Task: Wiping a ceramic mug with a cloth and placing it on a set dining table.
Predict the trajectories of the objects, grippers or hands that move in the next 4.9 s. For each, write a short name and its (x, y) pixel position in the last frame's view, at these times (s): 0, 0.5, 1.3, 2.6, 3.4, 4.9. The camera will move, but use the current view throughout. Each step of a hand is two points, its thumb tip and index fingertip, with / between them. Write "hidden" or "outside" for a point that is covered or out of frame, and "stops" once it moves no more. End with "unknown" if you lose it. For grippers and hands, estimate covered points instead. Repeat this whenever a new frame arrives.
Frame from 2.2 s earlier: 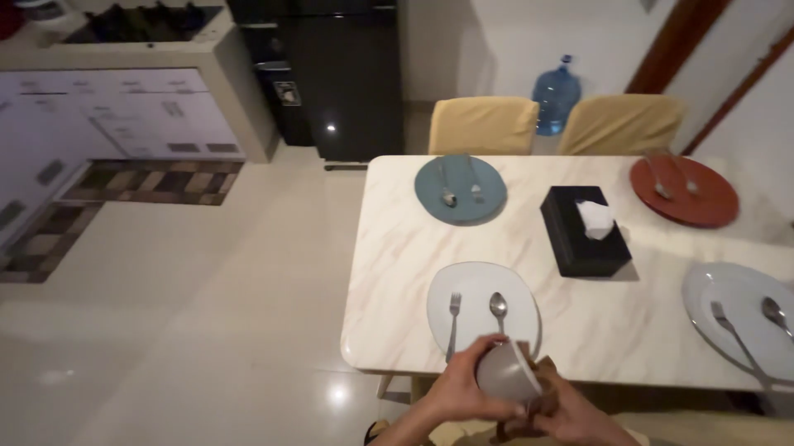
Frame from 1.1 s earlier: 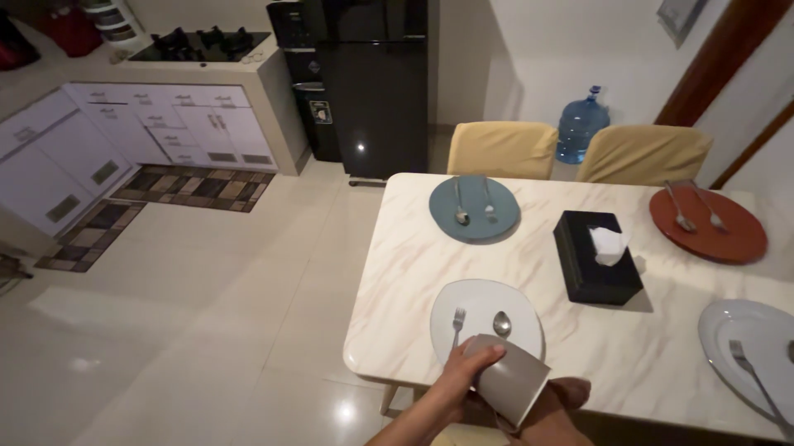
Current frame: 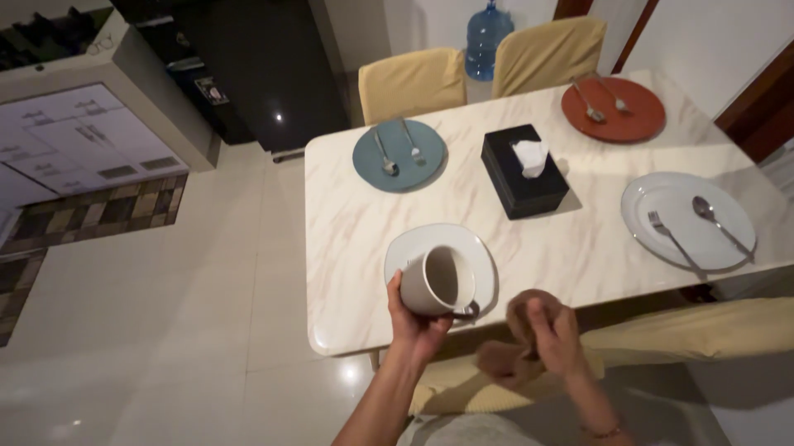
grey ceramic mug: (438, 282) (480, 279) (539, 266) (376, 264) (325, 290) (533, 231)
brown cloth: (519, 337) (532, 371) (559, 360) (404, 345) (353, 335) (553, 281)
left hand: (398, 268)/(433, 261) (435, 269)/(475, 266) (511, 267)/(522, 272) (361, 275)/(365, 274) (303, 288)/(316, 286) (479, 259)/(468, 256)
right hand: (526, 301)/(522, 300) (523, 321)/(523, 312) (559, 284)/(552, 300) (389, 287)/(386, 305) (333, 283)/(343, 286) (545, 235)/(543, 234)

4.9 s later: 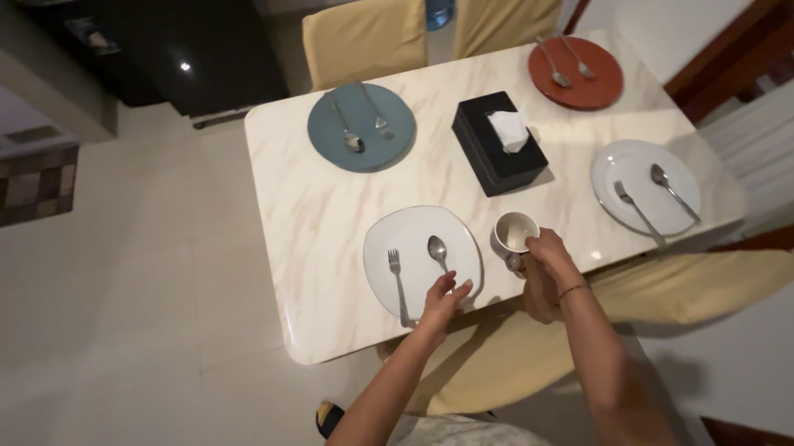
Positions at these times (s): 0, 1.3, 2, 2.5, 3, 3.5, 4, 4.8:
grey ceramic mug: (515, 234) (501, 214) hidden hidden hidden hidden hidden hidden
brown cloth: (537, 289) (536, 289) (194, 443) outside outside outside outside outside
left hand: (468, 283)/(452, 273) (370, 321)/(369, 308) outside/(176, 423) outside outside outside outside outside
right hand: (529, 241)/(525, 237) (533, 242)/(536, 234) (168, 418)/(152, 412) outside outside outside outside outside

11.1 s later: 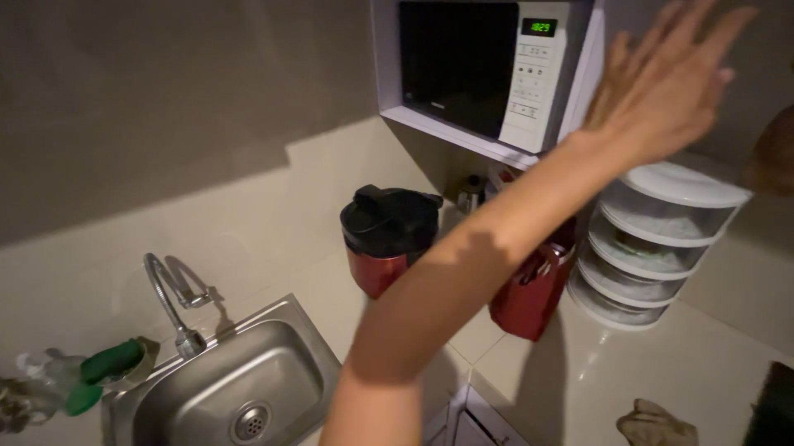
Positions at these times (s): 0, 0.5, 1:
left hand: (721, 72)/outside (621, 94)/(637, 31) (563, 138)/(556, 84)

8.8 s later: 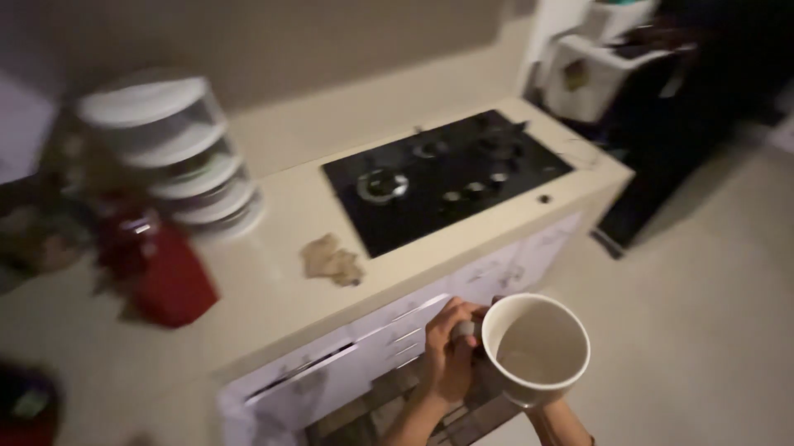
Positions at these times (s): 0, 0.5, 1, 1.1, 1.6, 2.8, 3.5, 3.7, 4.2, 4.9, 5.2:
brown cloth: hidden (712, 386) (668, 432) (632, 442) outside outside outside outside outside outside outside
grey ceramic mug: (532, 351) (671, 414) (632, 413) (638, 407) outside (669, 435) (691, 423) (677, 414) outside (664, 444) (633, 436)
left hand: (474, 330)/(482, 317) (617, 368)/(621, 364) (628, 386)/(623, 377) (636, 395)/(629, 389) outside outside/(663, 405) (668, 411)/(686, 397) (633, 356)/(678, 389) (666, 430)/(679, 435) (647, 412)/(654, 413) (632, 409)/(641, 417)

